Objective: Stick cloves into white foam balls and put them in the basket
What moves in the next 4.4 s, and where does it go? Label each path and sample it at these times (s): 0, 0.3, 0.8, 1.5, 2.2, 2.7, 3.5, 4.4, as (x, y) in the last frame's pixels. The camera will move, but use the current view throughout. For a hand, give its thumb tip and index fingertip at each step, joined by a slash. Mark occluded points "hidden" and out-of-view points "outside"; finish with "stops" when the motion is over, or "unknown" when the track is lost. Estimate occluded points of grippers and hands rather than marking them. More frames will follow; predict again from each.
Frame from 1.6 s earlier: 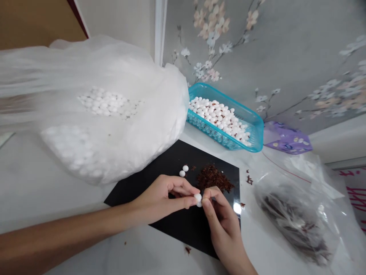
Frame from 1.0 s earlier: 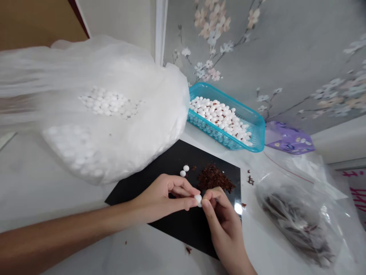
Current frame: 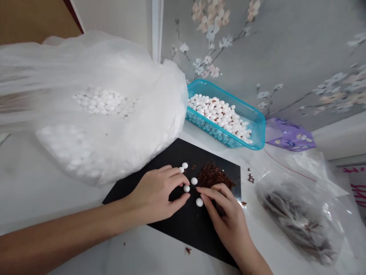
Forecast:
white foam ball: (200, 202) (200, 202) (200, 202) (200, 202) (200, 202) (200, 202) (193, 210) (192, 200)
white foam ball: (186, 189) (189, 190) (194, 188) (196, 195) (194, 198) (190, 193) (190, 186) (190, 186)
brown clove: (197, 189) (199, 193) (200, 198) (200, 199) (197, 200) hidden hidden hidden
left hand: (186, 191)/(187, 187) (188, 192)/(192, 189) (192, 191)/(195, 187) (194, 198)/(198, 196) (193, 202)/(195, 200) (190, 195)/(190, 194) (193, 213)/(192, 209) (192, 203)/(194, 201)
right hand: (206, 197)/(197, 190) (204, 198)/(200, 196) (206, 200)/(206, 197) (206, 203)/(223, 218) (202, 203)/(220, 219) (206, 195)/(210, 195) (212, 199)/(208, 200) (203, 201)/(199, 201)

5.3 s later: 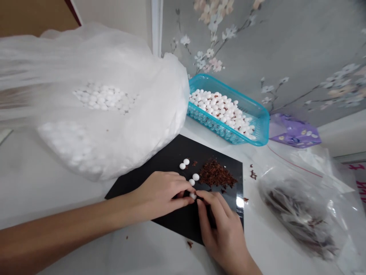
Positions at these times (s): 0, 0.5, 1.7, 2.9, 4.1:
white foam ball: (193, 196) (193, 197) (199, 187) stops
left hand: (191, 200)/(193, 197) (192, 200)/(192, 198) (137, 106)/(135, 93) unknown
right hand: (203, 203)/(195, 195) (202, 212)/(191, 213) (214, 194)/(211, 193) (215, 193)/(211, 193) (203, 201)/(200, 205)

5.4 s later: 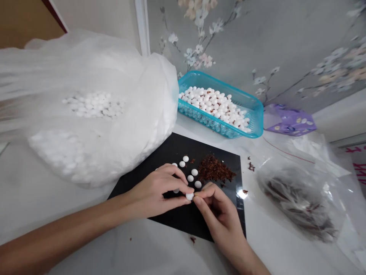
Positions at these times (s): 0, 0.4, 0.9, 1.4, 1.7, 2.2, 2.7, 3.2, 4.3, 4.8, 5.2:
white foam ball: (189, 196) (188, 197) (184, 177) (184, 187) (184, 187) (184, 187) (184, 187) (184, 187) (184, 187) (184, 187) hidden
white foam ball: hidden hidden hidden (173, 165) (175, 165) (192, 205) (190, 200) (190, 201) (180, 171) (183, 173) (183, 173)
white foam ball: hidden hidden hidden (172, 172) (172, 172) (172, 172) (172, 172) (172, 172) (172, 172) (171, 174) (188, 197)
left hand: (187, 197)/(191, 195) (187, 197)/(191, 196) (181, 179)/(186, 175) (174, 169)/(180, 163) (173, 168)/(177, 165) (189, 205)/(198, 201) (188, 200)/(195, 195) (189, 200)/(193, 198) (176, 171)/(178, 168) (170, 175)/(179, 159) (184, 196)/(197, 184)
right hand: (197, 198)/(196, 204) (195, 199)/(195, 203) (216, 184)/(210, 177) (215, 185)/(210, 178) (217, 185)/(212, 182) (215, 186)/(223, 181) (198, 199)/(218, 204) (196, 199)/(217, 206) (208, 186)/(205, 188) (213, 188)/(209, 191) (211, 193)/(207, 193)

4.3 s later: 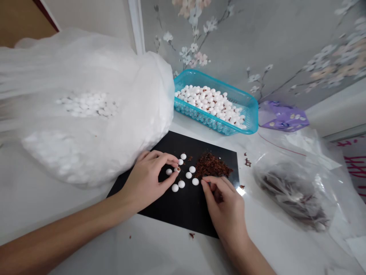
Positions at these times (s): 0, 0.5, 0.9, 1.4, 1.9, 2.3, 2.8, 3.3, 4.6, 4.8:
white foam ball: (169, 172) (169, 172) (186, 193) (186, 186) (187, 188) (186, 188) (186, 188) (186, 189) (191, 181) (191, 181)
left hand: (174, 169)/(176, 166) (167, 173)/(176, 157) (182, 193)/(194, 180) (180, 188)/(195, 171) (185, 190)/(195, 169) (185, 190)/(195, 168) (186, 189)/(199, 171) (185, 190)/(197, 168) (180, 188)/(191, 183) (176, 187)/(185, 184)
right hand: (206, 183)/(203, 185) (210, 184)/(207, 187) (209, 189)/(204, 190) (198, 189)/(192, 187) (197, 193)/(188, 187) (195, 196)/(187, 191) (196, 195)/(185, 188) (197, 195)/(188, 193) (208, 184)/(204, 176) (206, 183)/(201, 180)

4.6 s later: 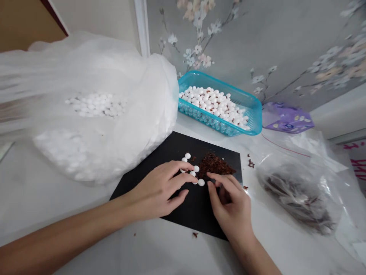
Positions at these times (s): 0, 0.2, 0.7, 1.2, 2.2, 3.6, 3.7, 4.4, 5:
white foam ball: hidden (179, 186) (187, 194) (188, 194) (188, 192) (189, 187) (192, 184) stops
white foam ball: hidden hidden hidden hidden hidden hidden (161, 192) (174, 192) (185, 192)
left hand: (183, 187)/(194, 182) (179, 186)/(188, 183) (186, 194)/(195, 189) (188, 195)/(195, 185) (186, 193)/(196, 183) (184, 185)/(187, 182) (180, 183)/(179, 181) (171, 183)/(180, 184) (183, 195)/(193, 189)
right hand: (211, 184)/(208, 176) (210, 183)/(205, 180) (208, 187)/(207, 192) (194, 194)/(194, 203) (194, 195)/(193, 202) (214, 180)/(213, 176) (213, 180)/(212, 175) (218, 180)/(216, 177) (209, 188)/(206, 188)

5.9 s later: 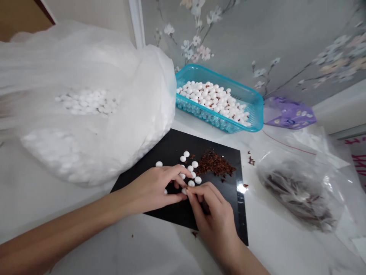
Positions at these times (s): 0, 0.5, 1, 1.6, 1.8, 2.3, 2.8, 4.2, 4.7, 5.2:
white foam ball: (185, 191) (185, 192) (184, 192) (184, 192) (184, 192) (184, 180) (186, 173) stops
white foam ball: (165, 192) (165, 192) (165, 192) (165, 192) (165, 192) (165, 192) (165, 192) (184, 196) stops
left hand: (183, 195)/(192, 179) (182, 196)/(192, 180) (184, 197)/(192, 179) (183, 196)/(191, 180) (182, 196)/(192, 180) (180, 184)/(188, 177) (160, 169)/(167, 162) (187, 200)/(192, 185) stops
right hand: (193, 195)/(187, 194) (195, 198)/(186, 194) (193, 199)/(183, 195) (190, 207)/(181, 195) (190, 205)/(181, 194) (230, 181)/(230, 179) (223, 178)/(221, 180) (194, 200)/(187, 197) (195, 208)/(185, 197) (197, 215)/(182, 202)

